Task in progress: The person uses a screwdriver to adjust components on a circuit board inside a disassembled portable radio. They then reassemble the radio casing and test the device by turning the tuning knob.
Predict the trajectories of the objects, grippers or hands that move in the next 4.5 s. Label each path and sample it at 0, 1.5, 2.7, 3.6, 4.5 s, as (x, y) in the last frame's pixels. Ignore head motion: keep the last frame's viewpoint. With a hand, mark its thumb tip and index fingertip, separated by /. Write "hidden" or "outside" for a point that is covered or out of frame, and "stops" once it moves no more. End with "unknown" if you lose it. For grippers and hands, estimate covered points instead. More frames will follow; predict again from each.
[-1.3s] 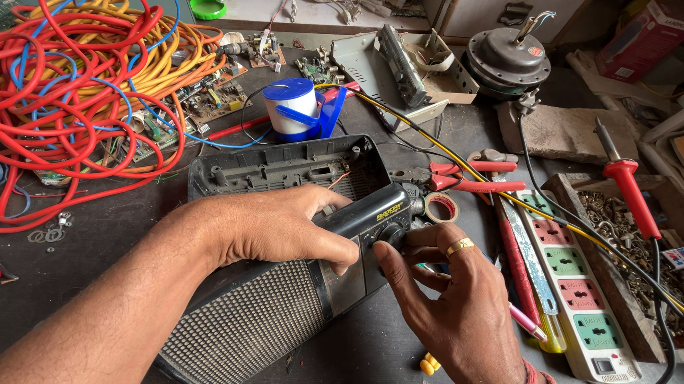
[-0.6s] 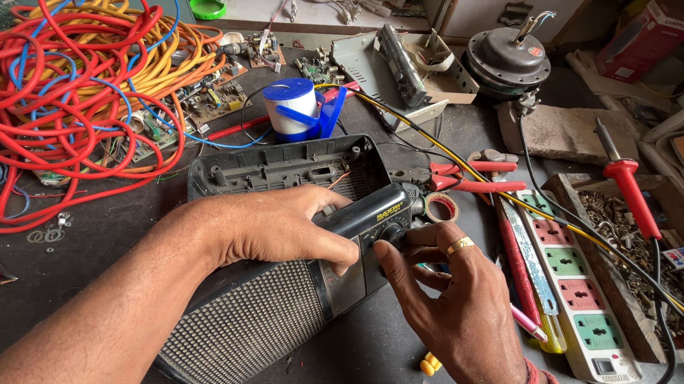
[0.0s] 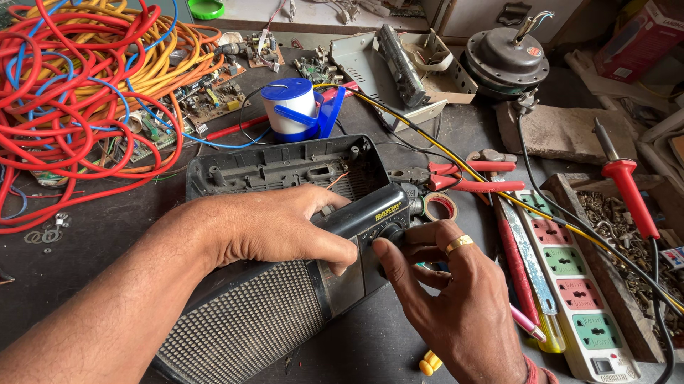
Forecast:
right hand: (381, 253)/(401, 249) (381, 256)/(401, 242) (385, 265)/(391, 230) (382, 269)/(401, 226) (381, 259)/(400, 236)

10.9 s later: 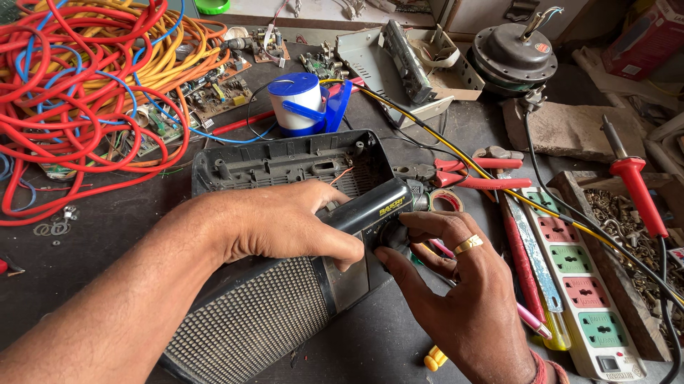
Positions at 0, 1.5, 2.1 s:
black portable radio front half with speaker grille: (295, 279) (299, 283) (307, 286)
round black tuning knob: (394, 235) (391, 240) (398, 250)
left hand: (358, 261)/(340, 263) (364, 266)/(349, 261) (367, 281)/(352, 264)
right hand: (384, 261)/(404, 222) (388, 263)/(402, 231) (411, 248)/(431, 202)

